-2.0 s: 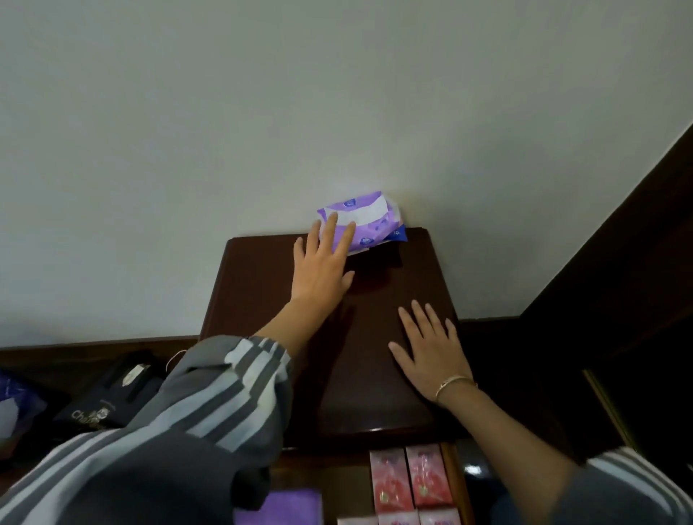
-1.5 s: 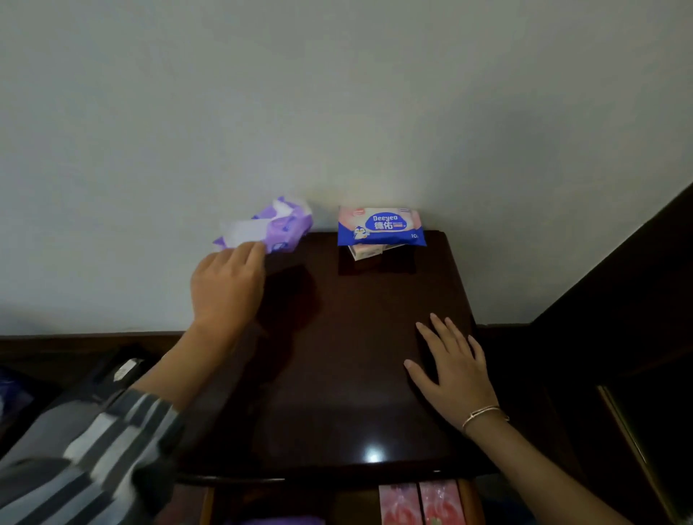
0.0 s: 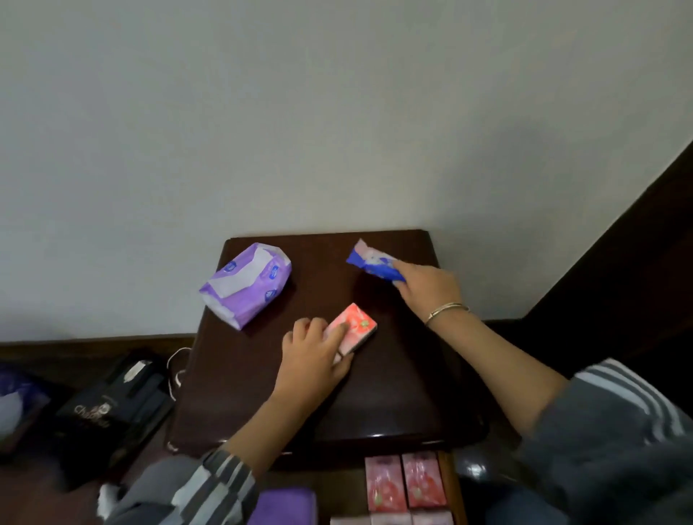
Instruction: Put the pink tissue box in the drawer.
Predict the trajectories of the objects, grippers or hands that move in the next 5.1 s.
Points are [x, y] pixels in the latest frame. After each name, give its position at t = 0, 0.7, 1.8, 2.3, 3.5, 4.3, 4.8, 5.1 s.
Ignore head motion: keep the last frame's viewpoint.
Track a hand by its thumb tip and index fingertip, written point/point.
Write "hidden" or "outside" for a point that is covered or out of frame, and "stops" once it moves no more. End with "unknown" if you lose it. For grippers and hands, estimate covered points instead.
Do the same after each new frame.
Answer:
blue and pink wet wipes pack: [375, 262] [384, 285] stops
small pink tissue pack: [352, 326] [440, 487] [412, 473] [418, 478] [425, 483] stops
small pink tissue pack: [355, 341] outside [369, 494] [391, 485] [383, 479] stops
flat purple tissue pack: [284, 508] [284, 508] [284, 508] [284, 508] [284, 508] [274, 517] [277, 505] [277, 492]
left hand: [347, 366]/[340, 336] outside/[368, 468] outside/[376, 456] [398, 507]/[394, 453] [370, 514]/[360, 480] outside/[357, 507] outside/[279, 513] outside/[286, 498]
right hand: [395, 282]/[398, 263] [455, 473]/[446, 458] [416, 500]/[409, 476] [429, 507]/[412, 465] [434, 517]/[418, 476] [453, 502]/[449, 467] [454, 505]/[450, 474] [458, 508]/[455, 478]

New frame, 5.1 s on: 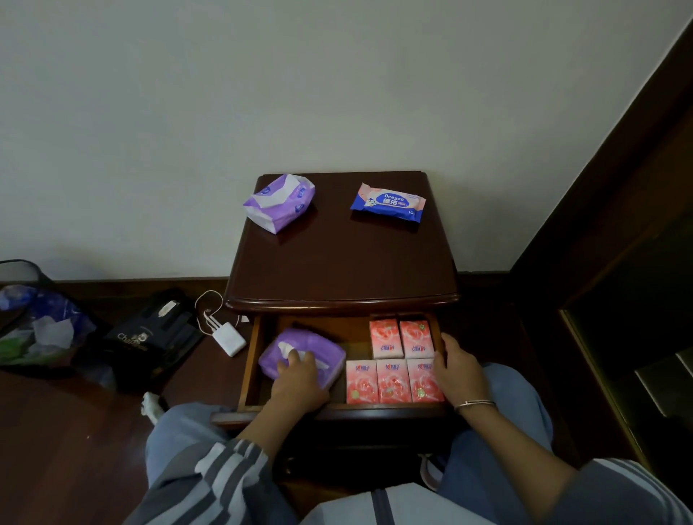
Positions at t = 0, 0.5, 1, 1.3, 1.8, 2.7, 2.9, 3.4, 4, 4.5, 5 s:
crumpled purple and white tissue pack: [279, 202] [279, 202] [279, 202] [279, 202] [287, 195] [247, 322] [280, 379] [315, 354] [293, 354] stops
blue and pink wet wipes pack: [389, 202] [389, 202] [389, 202] [389, 202] [381, 199] [429, 285] [432, 332] [416, 373] [363, 352] [347, 332] [349, 338]
flat purple tissue pack: [302, 358] [307, 364] [320, 365] [321, 364] [321, 364] [321, 364] [321, 364] hidden hidden hidden hidden
left hand: [327, 388]/[310, 355] [298, 371]/[309, 360] [317, 370]/[315, 340] [314, 334]/[325, 318] [272, 195]/[269, 198] [238, 334]/[205, 321] [268, 388]/[234, 366] [315, 375]/[282, 348] [320, 383]/[322, 367] [318, 381]/[314, 358] [321, 380]/[316, 352]
right hand: [439, 350]/[439, 336] [439, 350]/[440, 336] [440, 347]/[441, 335] [457, 311]/[455, 296] [403, 202]/[408, 192] [421, 301]/[435, 303] [431, 343]/[439, 347] [418, 378]/[428, 379] [373, 362]/[368, 356] [366, 342]/[361, 335] [380, 351]/[382, 337]

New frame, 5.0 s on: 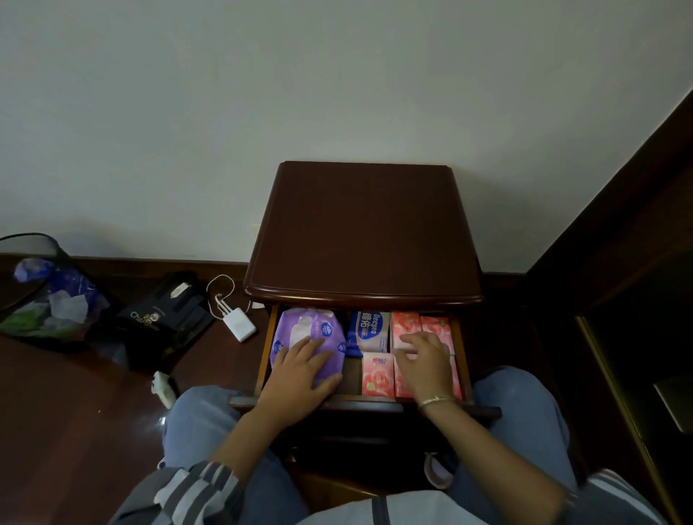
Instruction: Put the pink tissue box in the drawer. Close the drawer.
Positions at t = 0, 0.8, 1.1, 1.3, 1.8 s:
upper dark wooden drawer: [364, 362] [367, 310] stops
left hand: [338, 374]/[333, 344] [305, 315]/[286, 261] [297, 340]/[257, 311] [303, 405]/[307, 429] [281, 389]/[314, 407]
right hand: [399, 349]/[401, 333] [436, 319]/[485, 271] [449, 350]/[475, 338] [440, 417]/[428, 431] [460, 393]/[425, 418]

